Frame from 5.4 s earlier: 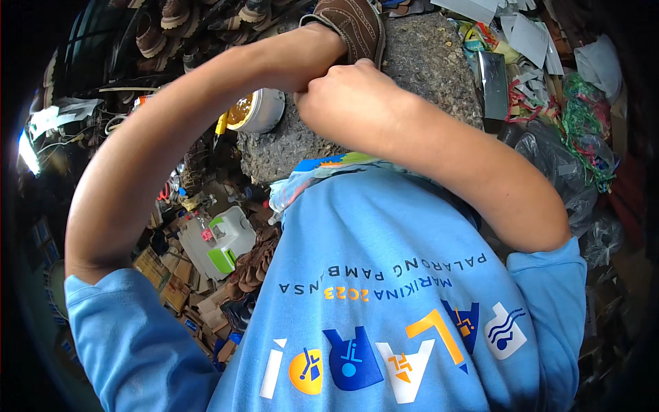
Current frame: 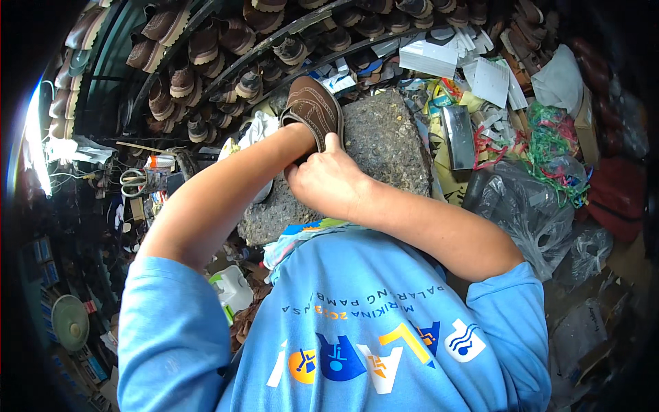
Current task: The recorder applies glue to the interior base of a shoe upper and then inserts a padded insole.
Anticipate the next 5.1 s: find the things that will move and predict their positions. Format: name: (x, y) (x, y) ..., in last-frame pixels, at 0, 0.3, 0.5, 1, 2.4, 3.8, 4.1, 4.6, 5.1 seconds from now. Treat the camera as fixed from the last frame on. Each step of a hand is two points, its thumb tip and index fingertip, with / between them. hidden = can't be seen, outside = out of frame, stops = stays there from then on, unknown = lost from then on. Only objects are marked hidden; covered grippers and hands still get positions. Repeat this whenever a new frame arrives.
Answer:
brown leather brogue shoe: (312, 118) (307, 118) (312, 131) (309, 134) (300, 143) (320, 155) (311, 146) (326, 150) (326, 152)
dark green insole with white lettering: hidden hidden (314, 164) (316, 172) (320, 181) (320, 177) (318, 169) hidden hidden
right hand: (310, 181)/(307, 179) (312, 184)/(308, 176) (322, 193)/(323, 193) (340, 178)/(349, 174) (319, 149)/(302, 135) (303, 137)/(291, 133) (301, 128)/(289, 125) (298, 131)/(284, 130) (297, 132)/(287, 130)

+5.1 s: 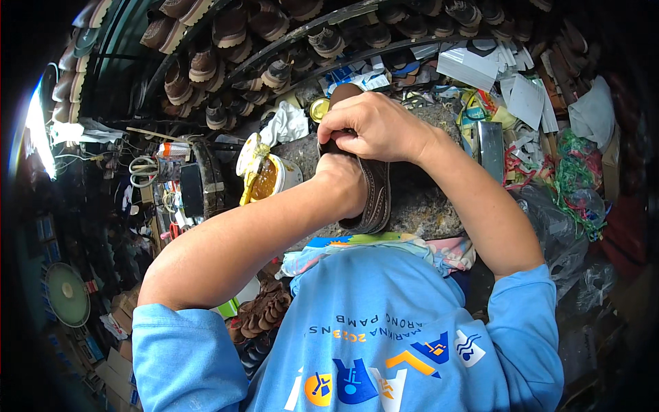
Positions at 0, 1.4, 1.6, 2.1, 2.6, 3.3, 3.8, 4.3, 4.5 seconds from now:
brown leather brogue shoe: (366, 165) (346, 147) (349, 153) (360, 157) (363, 157) (349, 149) (357, 149) (350, 155) (353, 157)
dark green insole with white lettering: hidden (359, 179) (360, 188) (377, 190) (381, 188) hidden hidden (359, 181) (364, 193)
yellow-handled glue brush: (251, 173) (251, 173) (251, 173) (255, 175) (221, 175) (261, 181) stops
left hand: (345, 199)/(343, 187) (346, 234)/(365, 215) (275, 198)/(283, 185) (251, 196)/(243, 178) (207, 187)/(203, 184) (357, 211)/(366, 193) (353, 214)/(374, 191) (336, 229)/(362, 206) (256, 209)/(242, 171)
right hand: (339, 142)/(327, 138) (369, 142)/(352, 137) (373, 140)/(356, 136) (388, 132)/(369, 124) (394, 130)/(373, 121) (375, 132)/(356, 125) (369, 138)/(351, 131) (367, 138)/(349, 129) (374, 140)/(353, 131)

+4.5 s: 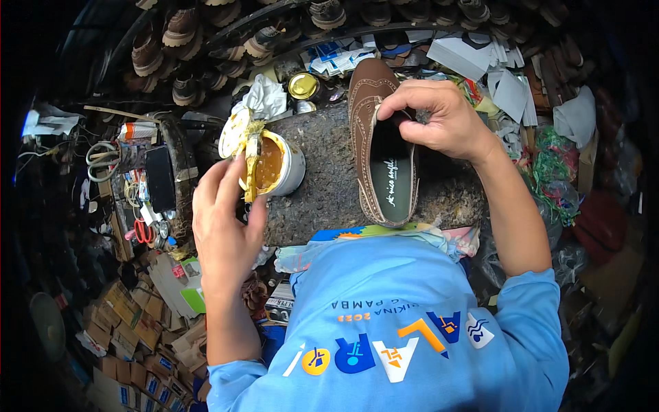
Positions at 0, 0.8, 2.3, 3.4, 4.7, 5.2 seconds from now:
brown leather brogue shoe: (381, 142) (378, 144) (381, 139) (373, 126) (375, 133) (364, 98)
dark green insole with white lettering: (392, 182) (392, 181) (394, 191) (396, 157) (406, 172) hidden
yellow-handled glue brush: (251, 163) (218, 169) (303, 218) (384, 152) (393, 177) hidden
left hand: (253, 202)/(239, 155) (211, 165)/(207, 166) (283, 243)/(286, 212) (387, 193)/(393, 180) (392, 186)/(386, 185) (386, 161)/(380, 164)

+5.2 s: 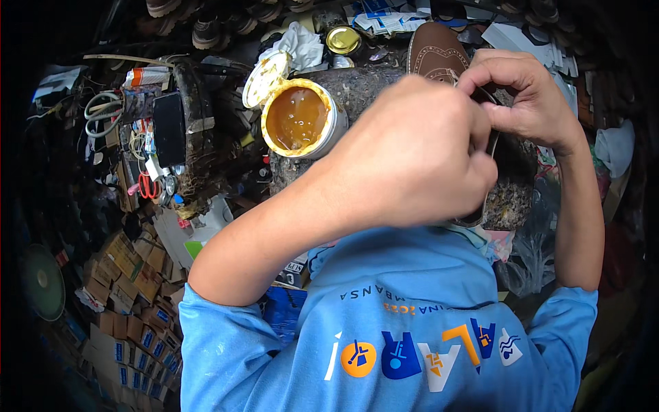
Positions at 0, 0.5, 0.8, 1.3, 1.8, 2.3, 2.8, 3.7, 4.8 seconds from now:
brown leather brogue shoe: (441, 67) (442, 90) (442, 103) (447, 109) (478, 120) (493, 138) (464, 122) (447, 109) (460, 125)
dark green insole with white lettering: hidden hidden hidden (471, 163) (487, 153) (490, 162) (470, 153) (468, 138) (466, 167)
yellow-handled glue brush: hidden hidden hidden hidden hidden (536, 138) (522, 156) (481, 120) (542, 147)
left hand: (469, 154)/(457, 154) (469, 177)/(454, 178) (469, 200)/(452, 197) (440, 203)/(455, 193) (424, 199)/(457, 196) (424, 181)/(456, 174) (424, 237)/(459, 220) (458, 211)/(452, 197) (442, 184)/(457, 177)
right hand: (491, 111)/(463, 93) (488, 111)/(468, 95) (485, 111)/(465, 95) (484, 110)/(461, 98) (489, 106)/(466, 91) (501, 117)/(467, 101) (483, 110)/(455, 93) (491, 109)/(462, 95) (465, 109)/(436, 91)

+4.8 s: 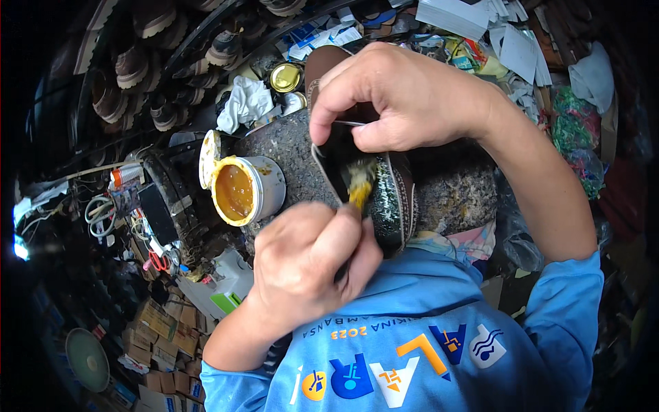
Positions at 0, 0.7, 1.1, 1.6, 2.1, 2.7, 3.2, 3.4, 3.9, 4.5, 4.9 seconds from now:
brown leather brogue shoe: (360, 154) (357, 137) (343, 114) (339, 109) (360, 150) (360, 145) (363, 138) (375, 146) hidden hidden hidden
dark green insole with white lettering: (379, 196) (384, 201) (386, 187) (387, 171) (380, 195) (390, 206) (384, 194) (391, 219) hidden hidden hidden
yellow-handled glue brush: (356, 198) (323, 189) (251, 239) (193, 282) (162, 307) (226, 214) (211, 228) stops
left hand: (352, 223)/(358, 216) (347, 175)/(345, 173) (367, 214)/(362, 213) (328, 216)/(353, 205) (141, 323)/(129, 301) (248, 240)/(228, 223) (393, 242)/(377, 221) (382, 271)/(366, 256) unknown
right hand: (361, 134)/(323, 133) (380, 131)/(341, 130) (384, 121)/(354, 124) (367, 131)/(344, 125) (378, 126)/(347, 128) (390, 149)/(371, 138) (457, 210)/(459, 200) (498, 211)/(504, 208) (499, 195)/(507, 190) (586, 138)/(597, 130) unknown

